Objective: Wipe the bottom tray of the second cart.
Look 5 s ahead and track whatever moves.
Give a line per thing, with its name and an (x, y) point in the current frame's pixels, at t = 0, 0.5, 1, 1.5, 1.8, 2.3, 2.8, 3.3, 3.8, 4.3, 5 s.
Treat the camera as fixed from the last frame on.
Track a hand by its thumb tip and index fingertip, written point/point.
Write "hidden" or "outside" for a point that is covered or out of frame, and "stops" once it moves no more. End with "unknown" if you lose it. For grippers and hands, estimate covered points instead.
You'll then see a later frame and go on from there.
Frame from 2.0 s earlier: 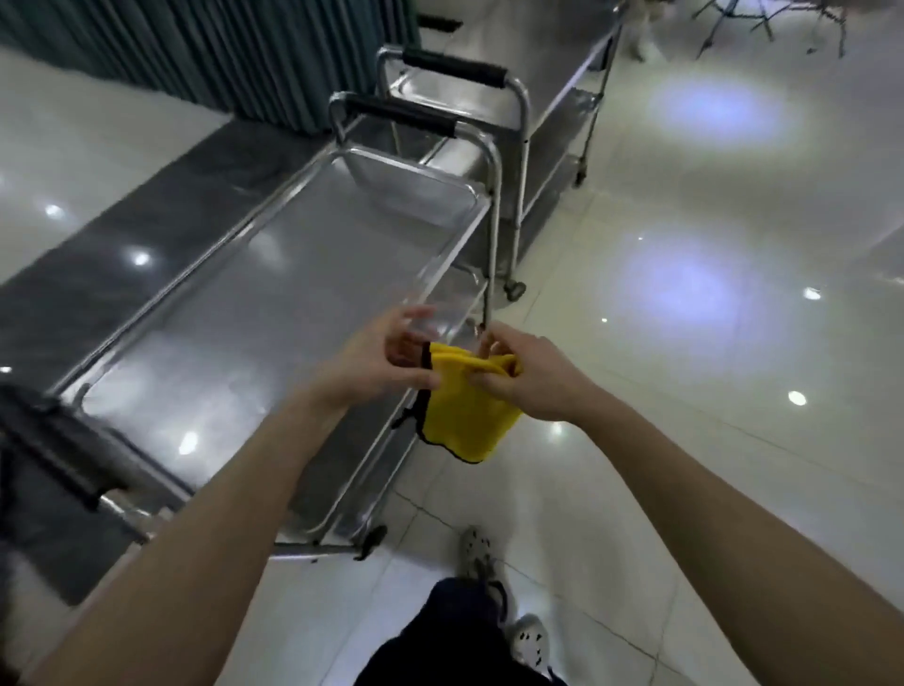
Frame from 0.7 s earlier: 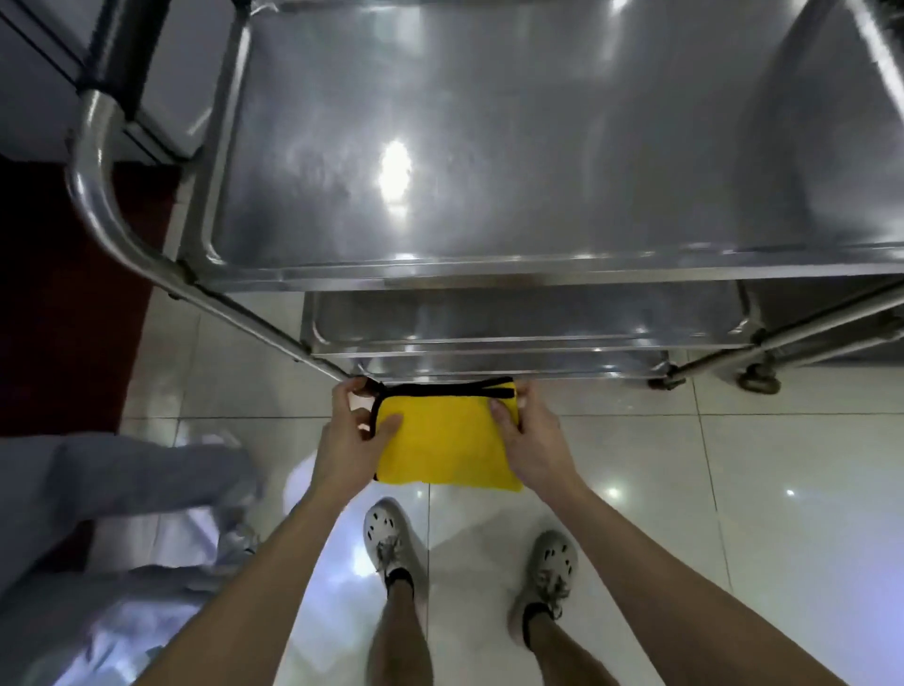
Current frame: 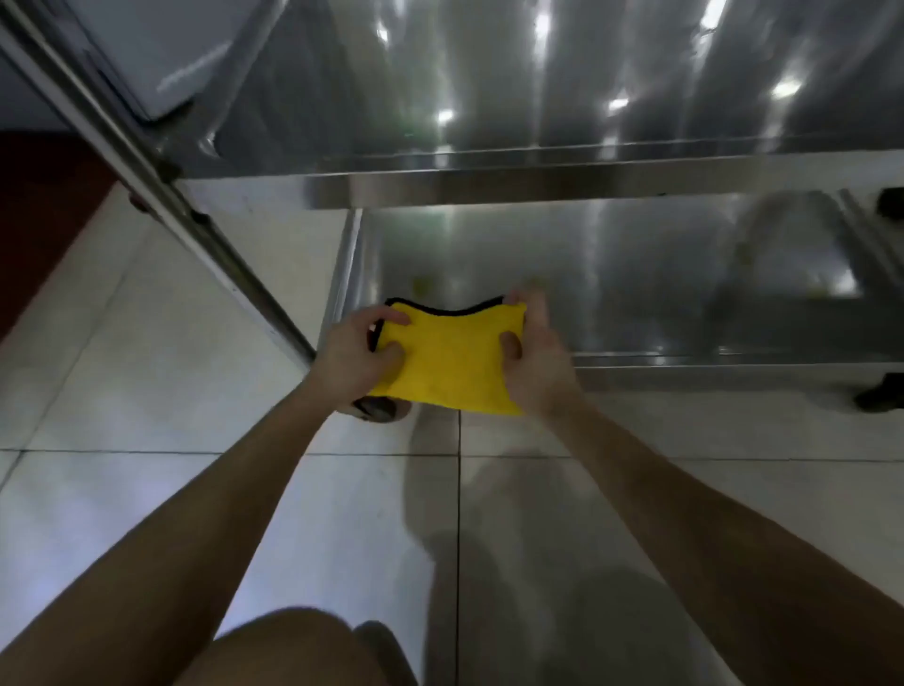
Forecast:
yellow cloth with black trim: (446, 355) (449, 330) (485, 290) (385, 278) (425, 312) (410, 224) (406, 312) (546, 308) (528, 261) (505, 270) (646, 306)
left hand: (400, 345)/(407, 322) (309, 340)/(278, 356) (294, 281)/(288, 314) (293, 290)/(296, 311) (297, 295)/(295, 318) (293, 295)/(289, 314) (295, 291)/(293, 312) (453, 402)/(425, 360) (493, 372)/(446, 304) (502, 375)/(450, 313) (599, 372)/(556, 276)
right hand: (515, 336)/(510, 304) (415, 347)/(422, 312) (449, 302)/(453, 274) (350, 293)/(351, 266) (395, 334)/(388, 304) (372, 240)/(378, 214) (376, 334)/(369, 303) (510, 326)/(507, 291) (503, 278)/(494, 245) (473, 286)/(467, 257) (638, 309)/(627, 268)

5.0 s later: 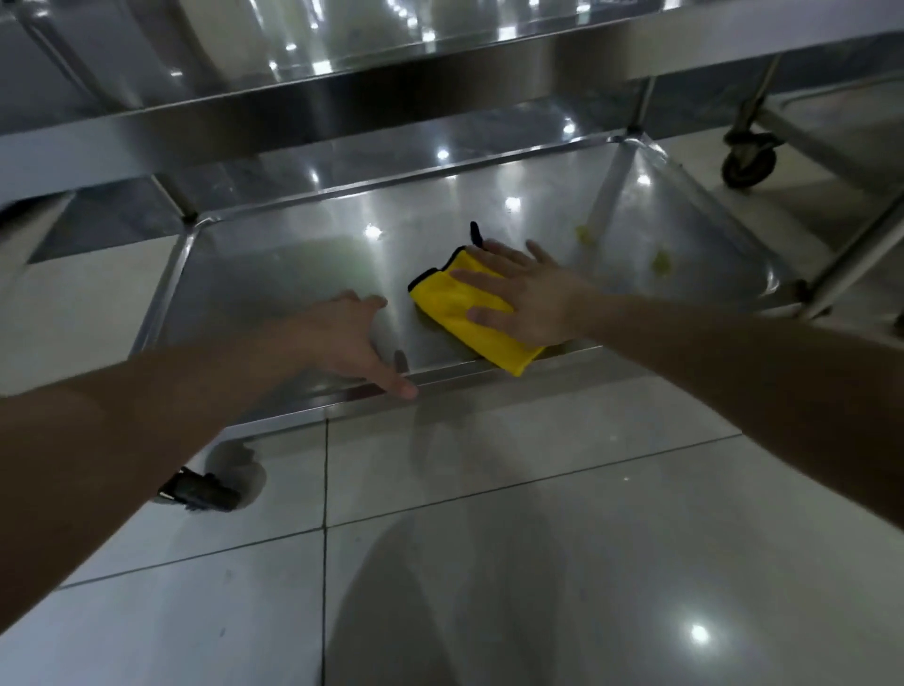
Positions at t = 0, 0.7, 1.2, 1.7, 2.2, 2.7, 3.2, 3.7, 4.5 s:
yellow cloth with black trim: (483, 307) (632, 223) (419, 259) (658, 253) (579, 291) (635, 214) (538, 297) (705, 259) (529, 308)
left hand: (424, 392)/(383, 294) (465, 374)/(391, 326) (462, 372)/(401, 316) (465, 370)/(385, 307) (528, 365)/(464, 317) (522, 360)/(458, 299) (525, 366)/(464, 311) (527, 365)/(457, 303) (519, 364)/(438, 299)
right hand: (471, 312)/(456, 270) (576, 227)/(593, 200) (388, 276)/(380, 249) (603, 255)/(614, 225) (544, 311)/(535, 271) (588, 216)/(596, 190) (502, 318)/(492, 281) (661, 269)/(660, 235) (492, 331)/(481, 293)

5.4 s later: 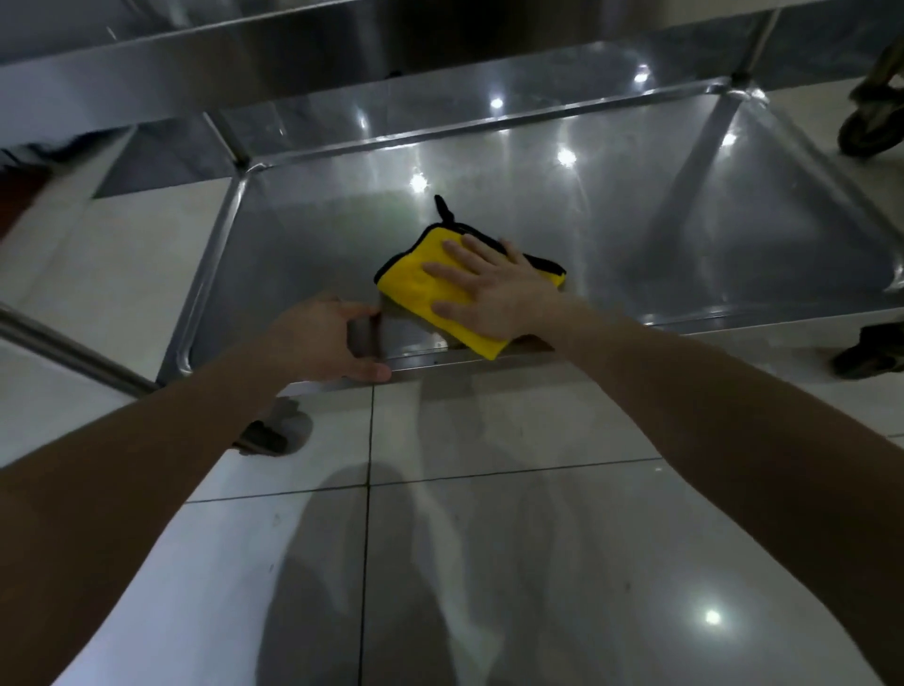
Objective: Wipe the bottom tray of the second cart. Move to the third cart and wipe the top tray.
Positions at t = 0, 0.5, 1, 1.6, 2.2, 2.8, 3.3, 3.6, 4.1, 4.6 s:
yellow cloth with black trim: (466, 287) (455, 218) (464, 325) (639, 342) (604, 421) hidden hidden hidden hidden hidden
left hand: (397, 379)/(386, 313) (400, 372)/(380, 298) (396, 375)/(383, 318) (475, 383)/(480, 302) (462, 434)/(491, 341) unknown
right hand: (434, 302)/(429, 257) (413, 226)/(422, 192) (433, 376)/(427, 307) (646, 345)/(621, 336) (609, 415)/(571, 389) unknown

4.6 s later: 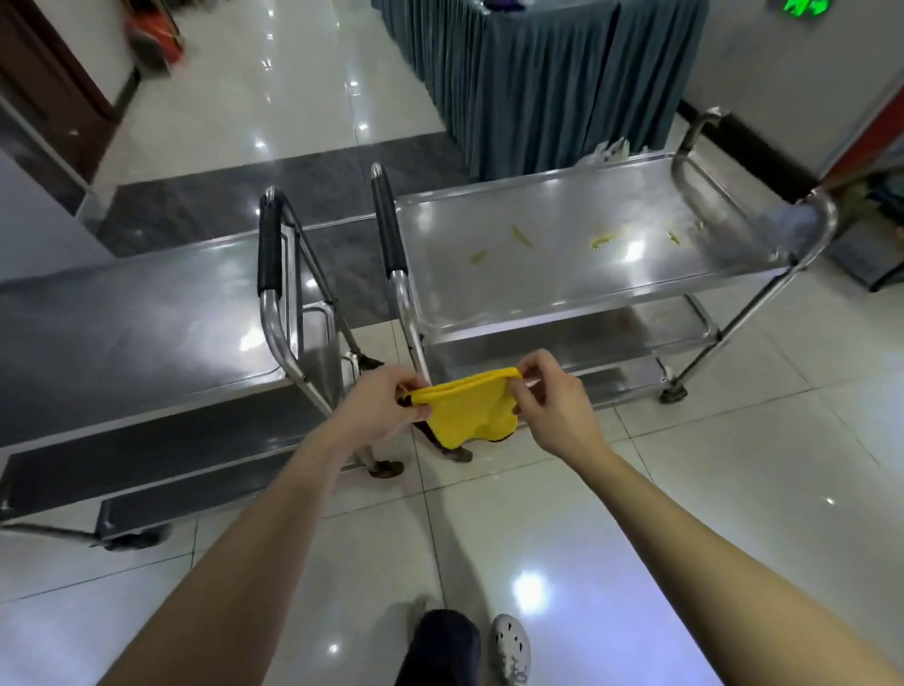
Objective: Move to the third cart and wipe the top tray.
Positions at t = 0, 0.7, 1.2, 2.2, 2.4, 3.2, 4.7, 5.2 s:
yellow cloth with black trim: (468, 406) (477, 305) (472, 306) (484, 208) (470, 206) (467, 232) (551, 245) (433, 212)
left hand: (430, 414)/(428, 397) (426, 255)/(427, 240) (401, 234)/(386, 198) (392, 236)/(380, 206) stops
right hand: (513, 376)/(520, 377) (484, 287)/(496, 269) (454, 316)/(460, 287) (466, 212)/(472, 195) (452, 210)/(458, 193) (449, 237)/(460, 218) (529, 251)/(546, 228) (415, 220)/(419, 202)

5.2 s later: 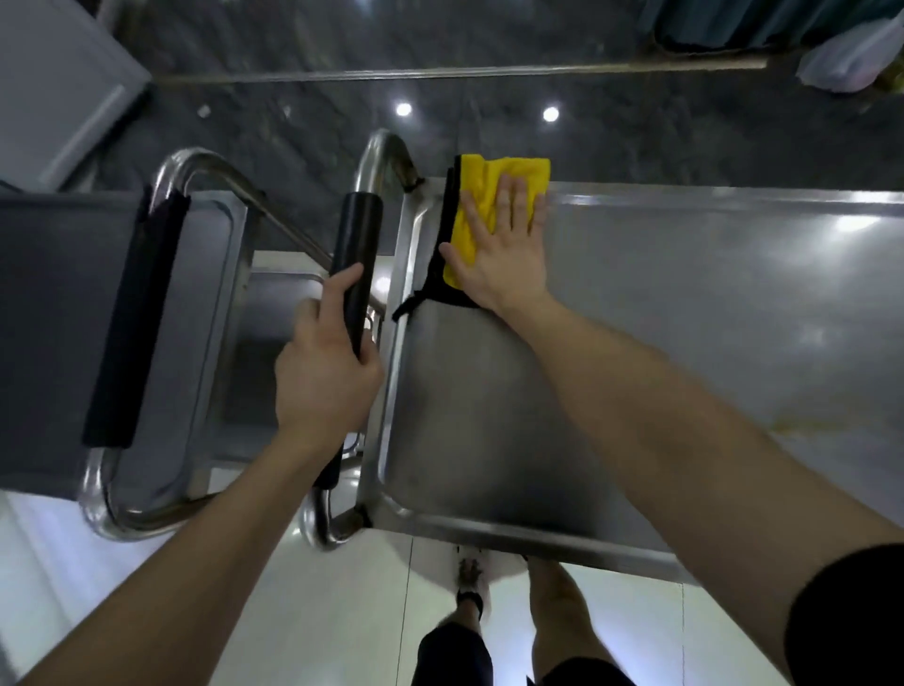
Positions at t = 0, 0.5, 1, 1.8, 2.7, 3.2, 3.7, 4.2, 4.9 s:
yellow cloth with black trim: (490, 229) (431, 434) (702, 498) (885, 285) (890, 272) (804, 439) outside outside outside
left hand: (366, 335)/(350, 270) (370, 330)/(357, 265) (388, 351)/(396, 283) (656, 435)/(667, 300) (656, 421)/(667, 289) (656, 423)/(668, 291) (829, 450)/(805, 304) (832, 445)/(830, 299) (875, 416)/(867, 269)
right hand: (449, 246)/(475, 196) (395, 459)/(415, 395) (657, 500)/(705, 442) (815, 277)/(877, 226) (819, 260)/(886, 219) (740, 446)/(767, 381) (890, 477)/outside outside (901, 406)/outside

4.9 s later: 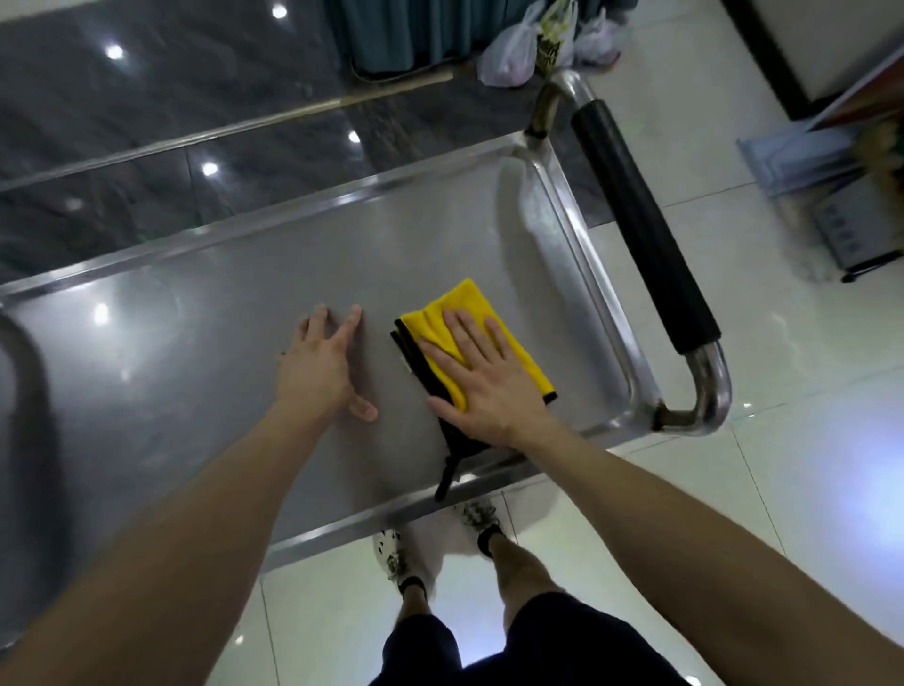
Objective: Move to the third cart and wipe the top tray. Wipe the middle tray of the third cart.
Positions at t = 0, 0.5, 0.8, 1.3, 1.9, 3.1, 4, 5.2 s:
yellow cloth with black trim: (470, 365) (522, 210) (535, 236) (438, 427) (357, 377) (68, 469) (102, 571) outside
left hand: (387, 420)/(357, 298) (385, 413)/(356, 292) (387, 410)/(357, 291) (378, 418)/(342, 312) (237, 540)/(161, 461) outside (66, 656)/(58, 608) outside
right hand: (432, 394)/(428, 334) (473, 223)/(488, 173) (489, 250)/(502, 200) (397, 452)/(402, 390) (305, 399)/(321, 337) (22, 506)/(15, 455) (158, 621)/(105, 603) outside

